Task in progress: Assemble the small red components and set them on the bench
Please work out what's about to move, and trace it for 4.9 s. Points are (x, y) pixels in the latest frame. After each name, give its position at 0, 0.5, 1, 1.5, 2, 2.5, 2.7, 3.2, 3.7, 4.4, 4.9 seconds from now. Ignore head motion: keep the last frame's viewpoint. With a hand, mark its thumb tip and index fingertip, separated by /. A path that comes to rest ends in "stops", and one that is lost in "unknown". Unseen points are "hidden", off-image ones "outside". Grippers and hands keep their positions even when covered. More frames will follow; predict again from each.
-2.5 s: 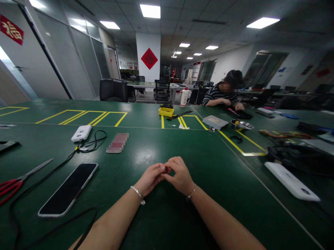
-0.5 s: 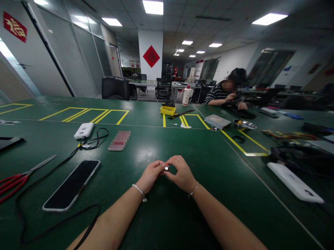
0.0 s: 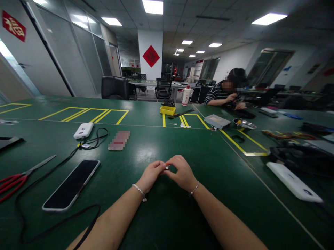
small red plastic piece: (168, 165) (206, 154) (223, 160) (223, 160) (223, 160) (223, 160) (223, 160) (223, 160) (223, 160) (201, 158) (183, 156)
small silver metal component: (167, 168) (208, 156) (216, 158) (224, 161) (224, 161) (220, 158) (219, 157) (216, 154) (169, 168) stops
left hand: (167, 165)/(167, 168) (164, 162)/(164, 165) (159, 158)/(160, 167) (163, 162)/(165, 157) (163, 163)/(166, 157) (164, 164)/(169, 160) (165, 165)/(169, 161) (164, 164)/(168, 160) (168, 167)/(170, 165) (166, 167)/(166, 163) (168, 168)/(169, 165)
right hand: (165, 171)/(166, 167) (202, 154)/(204, 152) (220, 159)/(222, 158) (174, 164)/(176, 154) (187, 161)/(187, 151) (219, 159)/(218, 157) (222, 160)/(221, 160) (214, 156)/(212, 155) (165, 171)/(163, 168) (220, 163)/(215, 160) (184, 159)/(182, 156)

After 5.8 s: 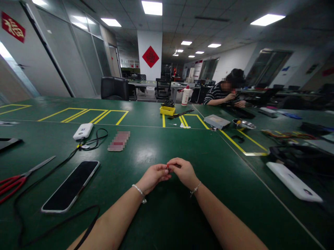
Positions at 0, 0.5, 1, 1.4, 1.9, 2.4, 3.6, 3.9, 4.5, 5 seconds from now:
left hand: (170, 172)/(171, 169) (169, 170)/(170, 168) (169, 168)/(169, 169) (169, 169)/(170, 171) (169, 168)/(170, 172) (168, 168)/(170, 171) (166, 167)/(168, 168) stops
right hand: (170, 166)/(168, 166) (171, 169)/(166, 164) (168, 172)/(164, 166) (168, 171)/(169, 171) (168, 172)/(171, 173) (169, 172)/(171, 173) (164, 173)/(165, 169) (166, 171)/(168, 170) (165, 171)/(166, 166) (166, 172)/(165, 167)

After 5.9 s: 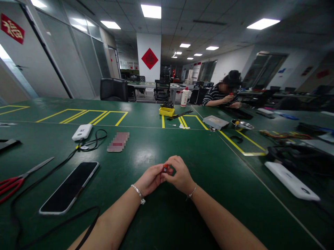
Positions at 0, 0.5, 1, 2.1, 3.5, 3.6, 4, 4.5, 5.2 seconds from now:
small red plastic piece: (165, 167) (166, 168) (168, 168) (167, 169) (219, 159) stops
small silver metal component: (165, 170) (166, 171) (166, 170) (167, 170) (221, 160) (221, 160) (220, 160) (220, 160) (211, 157)
left hand: (164, 166)/(169, 167) (164, 166)/(168, 168) (167, 166)/(166, 170) (166, 167)/(168, 168) (163, 164)/(164, 163) (163, 164)/(164, 163) (163, 164)/(165, 160) stops
right hand: (165, 173)/(165, 167) (164, 174)/(164, 167) (165, 171)/(166, 170) (163, 174)/(164, 168) (216, 158)/(219, 157) (217, 159)/(220, 158) (196, 157)/(200, 150) (176, 168)/(175, 159) (218, 159)/(217, 158)

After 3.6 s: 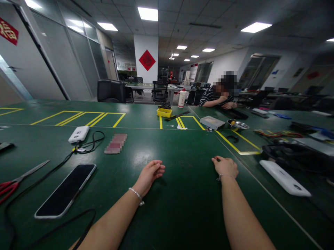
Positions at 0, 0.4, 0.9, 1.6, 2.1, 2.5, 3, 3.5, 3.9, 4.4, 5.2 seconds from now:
small red plastic piece: (216, 158) (215, 159) (215, 159) (215, 159) (215, 159) (215, 159) (198, 159) (178, 159) (165, 166) (165, 167) hidden
small silver metal component: (218, 160) (216, 160) (216, 160) (207, 157) (201, 155) (165, 169) (162, 167) (166, 168) (165, 171) hidden hidden
left hand: (160, 165)/(161, 163) (160, 164)/(163, 161) (160, 163)/(164, 159) (160, 163)/(164, 161) (160, 164)/(164, 161) (164, 168)/(166, 165) (163, 168)/(163, 164) (166, 171)/(166, 167) (168, 173)/(168, 171) (168, 172)/(168, 171) (164, 167)/(166, 169)
right hand: (213, 158)/(217, 157) (193, 157)/(197, 150) (173, 169)/(173, 159) (214, 159)/(213, 158) (199, 155)/(197, 154) (162, 172)/(163, 168) (211, 161)/(208, 157) (178, 160)/(177, 160) (167, 167)/(166, 166) (168, 168)/(164, 169) (164, 173)/(159, 167)

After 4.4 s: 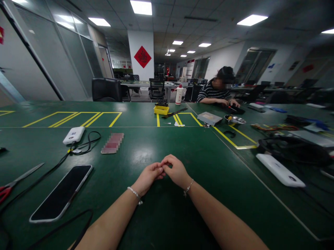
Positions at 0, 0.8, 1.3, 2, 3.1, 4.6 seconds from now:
small red plastic piece: (162, 165) hidden hidden hidden (161, 166) (189, 148)
left hand: (165, 170)/(166, 169) (162, 165)/(164, 167) (162, 164)/(163, 168) (163, 166)/(163, 169) (161, 164)/(165, 166) (159, 163)/(162, 162)
right hand: (165, 166)/(161, 167) (161, 171)/(157, 166) (161, 169)/(157, 166) (162, 170)/(159, 167) (161, 169)/(162, 168) (187, 152)/(187, 148)

